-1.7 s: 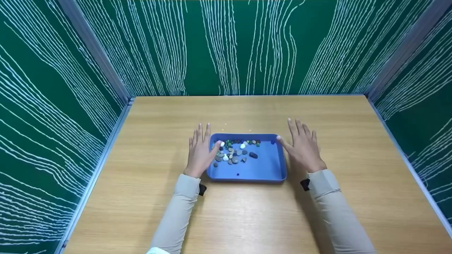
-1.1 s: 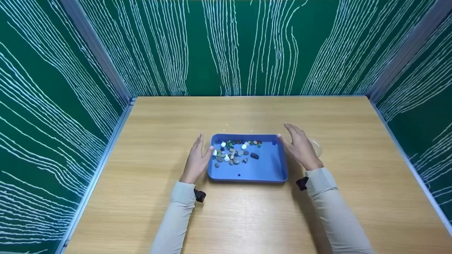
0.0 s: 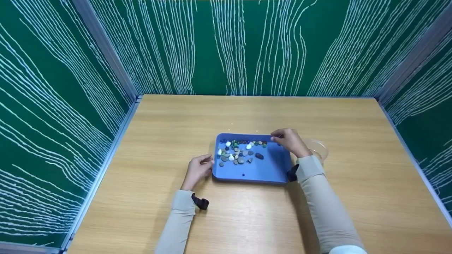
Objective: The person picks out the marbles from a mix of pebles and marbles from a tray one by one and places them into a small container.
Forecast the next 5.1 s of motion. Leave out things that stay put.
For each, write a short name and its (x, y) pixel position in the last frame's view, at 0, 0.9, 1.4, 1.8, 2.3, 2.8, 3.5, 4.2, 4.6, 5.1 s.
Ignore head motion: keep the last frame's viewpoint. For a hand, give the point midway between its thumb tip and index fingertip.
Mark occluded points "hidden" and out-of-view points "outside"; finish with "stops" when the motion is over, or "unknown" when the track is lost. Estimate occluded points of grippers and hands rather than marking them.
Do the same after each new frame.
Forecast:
clear greenish glass marble: (264, 146) (264, 146) (264, 146) (264, 146) (264, 147) (264, 148) (264, 147) (270, 141) (274, 140) (283, 139)
right hand: (280, 135) (276, 139) (273, 142) (273, 144) (273, 146) (272, 147) (273, 146) (279, 140) (283, 139) (293, 139)

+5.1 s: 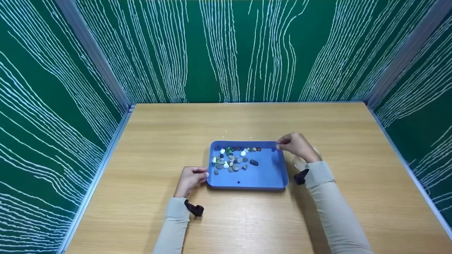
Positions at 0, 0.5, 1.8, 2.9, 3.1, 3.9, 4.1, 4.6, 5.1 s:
clear greenish glass marble: (277, 145) (289, 146) (306, 150) hidden hidden hidden hidden hidden hidden
right hand: (286, 145) (298, 145) (314, 148) (304, 144) (300, 144) (285, 145) (283, 145) (282, 145) (281, 149)

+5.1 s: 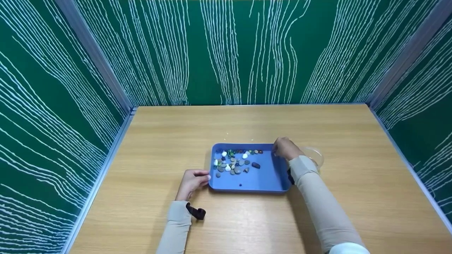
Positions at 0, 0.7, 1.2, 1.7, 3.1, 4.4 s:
blue glass marble: hidden hidden (272, 152) (276, 149) (295, 145) (308, 148)
right hand: (283, 152) (282, 156) (281, 151) (286, 149) (303, 145) (317, 148)

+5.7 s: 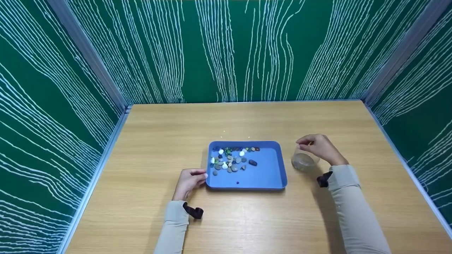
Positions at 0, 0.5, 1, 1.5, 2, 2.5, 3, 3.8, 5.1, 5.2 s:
right hand: (307, 144) (296, 142) (281, 141) (272, 142) (267, 144) (262, 145) (260, 147) (258, 152) stops

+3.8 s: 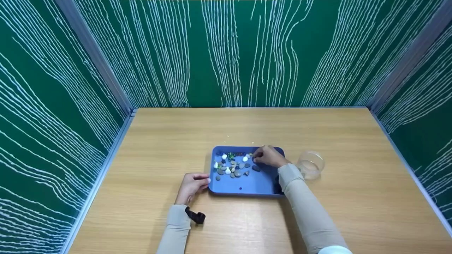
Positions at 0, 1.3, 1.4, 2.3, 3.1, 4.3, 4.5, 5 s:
green glass marble: (254, 157) (255, 158) (256, 157) (265, 151) (279, 150) (300, 149) (303, 151) (308, 153)
right hand: (262, 158) (264, 157) (265, 157) (273, 150) (287, 149) (309, 148) (312, 150) (316, 152)

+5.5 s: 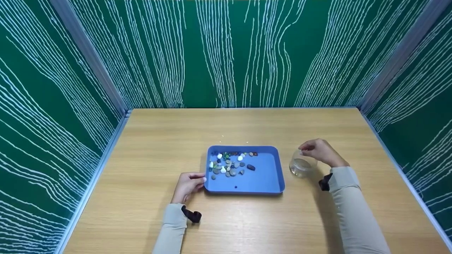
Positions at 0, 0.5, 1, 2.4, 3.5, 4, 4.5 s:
right hand: (309, 150) (306, 148) (299, 146) (268, 144) (252, 150) (250, 151) (246, 152)

